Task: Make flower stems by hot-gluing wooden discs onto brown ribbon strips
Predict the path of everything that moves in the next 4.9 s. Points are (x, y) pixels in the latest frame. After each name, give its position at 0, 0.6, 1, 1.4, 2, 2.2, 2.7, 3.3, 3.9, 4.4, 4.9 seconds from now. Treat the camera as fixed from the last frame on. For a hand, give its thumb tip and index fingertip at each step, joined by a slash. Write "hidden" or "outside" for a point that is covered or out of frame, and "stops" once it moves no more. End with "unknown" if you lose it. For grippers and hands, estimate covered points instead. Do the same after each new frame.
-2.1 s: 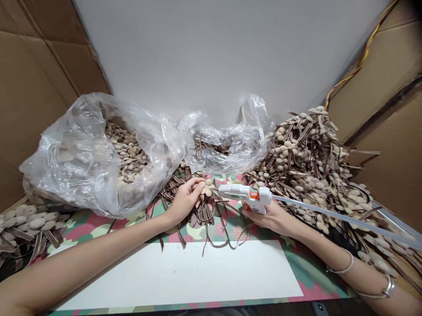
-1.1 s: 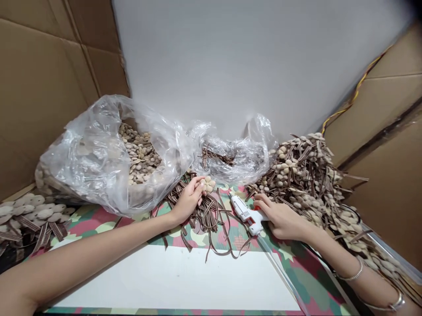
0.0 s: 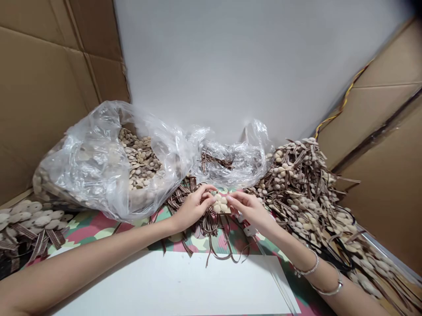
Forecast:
beige flower-shaped disc: (220, 204) (216, 196) (214, 203) (212, 206) (215, 205) (217, 205) (220, 204) stops
brown ribbon strip: hidden (225, 216) (233, 210) (237, 211) (237, 218) (236, 218) (237, 223) (238, 227) (239, 228) (237, 222) (239, 220)
left hand: (216, 197)/(219, 190) (213, 194)/(214, 188) (211, 196)/(216, 195) (212, 200)/(216, 200) (244, 215)/(246, 219) (243, 217)/(243, 225) (246, 218)/(250, 230) (250, 224)/(250, 237) (251, 226)/(248, 242) (248, 221)/(248, 236) (247, 220)/(247, 234)
right hand: (229, 198)/(225, 203) (230, 214)/(231, 218) (241, 203)/(242, 204) (244, 202)/(242, 202) (240, 209)/(239, 205) (241, 206)/(237, 200) (241, 204)/(236, 209) (239, 205)/(236, 210) (240, 206)/(238, 211) (239, 207)/(237, 215) (239, 206)/(236, 210)

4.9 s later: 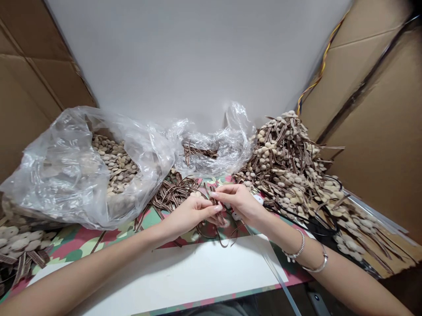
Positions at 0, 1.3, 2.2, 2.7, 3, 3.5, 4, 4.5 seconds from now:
beige flower-shaped disc: (196, 196) (200, 183) (209, 188) stops
left hand: (224, 208)/(227, 221) (201, 182)/(200, 180) (209, 187)/(208, 187) (209, 188)/(209, 187) (210, 189)/(212, 182) (210, 189)/(208, 182) stops
right hand: (215, 196)/(214, 200) (213, 197)/(216, 203) (213, 197)/(222, 192) (213, 197)/(222, 193) (213, 198)/(223, 194) (213, 197)/(223, 193) (216, 194)/(215, 195) (216, 194)/(215, 192)

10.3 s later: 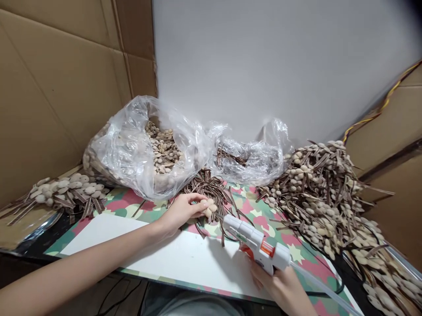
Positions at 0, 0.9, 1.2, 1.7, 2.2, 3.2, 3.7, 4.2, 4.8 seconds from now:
white hot glue gun: (256, 244) (255, 237) (255, 237) (255, 238) (254, 239) (255, 237) (256, 237) (261, 225) (266, 215)
beige flower-shaped disc: (208, 207) (214, 209) (214, 209) (215, 208) (215, 207) (214, 208) (212, 205) (212, 201) (210, 197)
right hand: (251, 260)/(244, 250) (246, 251)/(243, 250) stops

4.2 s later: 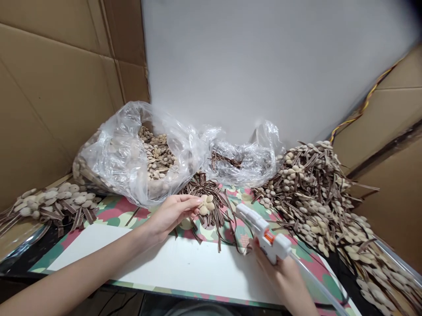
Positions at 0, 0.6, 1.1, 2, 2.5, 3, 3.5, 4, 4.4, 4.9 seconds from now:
white hot glue gun: (256, 227) (261, 216) (277, 220) stops
beige flower-shaped disc: (206, 205) (204, 201) (206, 212) (210, 212) stops
brown ribbon strip: hidden hidden (219, 237) (227, 225) (226, 234) (228, 230) (230, 227) stops
left hand: (203, 200)/(206, 206) (202, 201)/(204, 201) (203, 208)/(204, 207) (234, 221)/(237, 229) (236, 229)/(239, 238) (235, 234)/(237, 244) (236, 237)/(236, 242) (237, 238)/(235, 246) (237, 239)/(236, 245) (236, 241)/(234, 249)

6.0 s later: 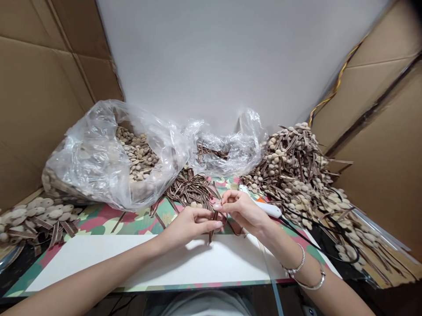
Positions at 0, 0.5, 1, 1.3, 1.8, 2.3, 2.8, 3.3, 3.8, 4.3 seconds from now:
beige flower-shaped disc: (196, 206) (196, 206) (196, 206) (196, 211) (202, 208) (205, 209) (204, 209) (204, 207) (204, 202) (205, 203)
brown ribbon strip: (214, 222) (210, 223) (228, 203) (222, 214) (214, 220) (214, 222) (214, 222) (214, 219) stops
left hand: (222, 226)/(223, 229) (216, 215)/(220, 219) (194, 190)/(194, 194) (196, 203)/(198, 204) (204, 202)/(204, 205) (206, 204)/(207, 206) (205, 209)/(207, 205) (205, 207)/(207, 203) (205, 202)/(205, 198) (205, 200)/(205, 197)
right hand: (218, 209)/(226, 204) (212, 211)/(213, 214) (226, 195)/(225, 196) (219, 206)/(219, 209) (209, 220)/(219, 206) (208, 219)/(220, 206) (206, 218)/(220, 208) (209, 214)/(210, 210) (213, 213)/(211, 204) (211, 211)/(213, 205)

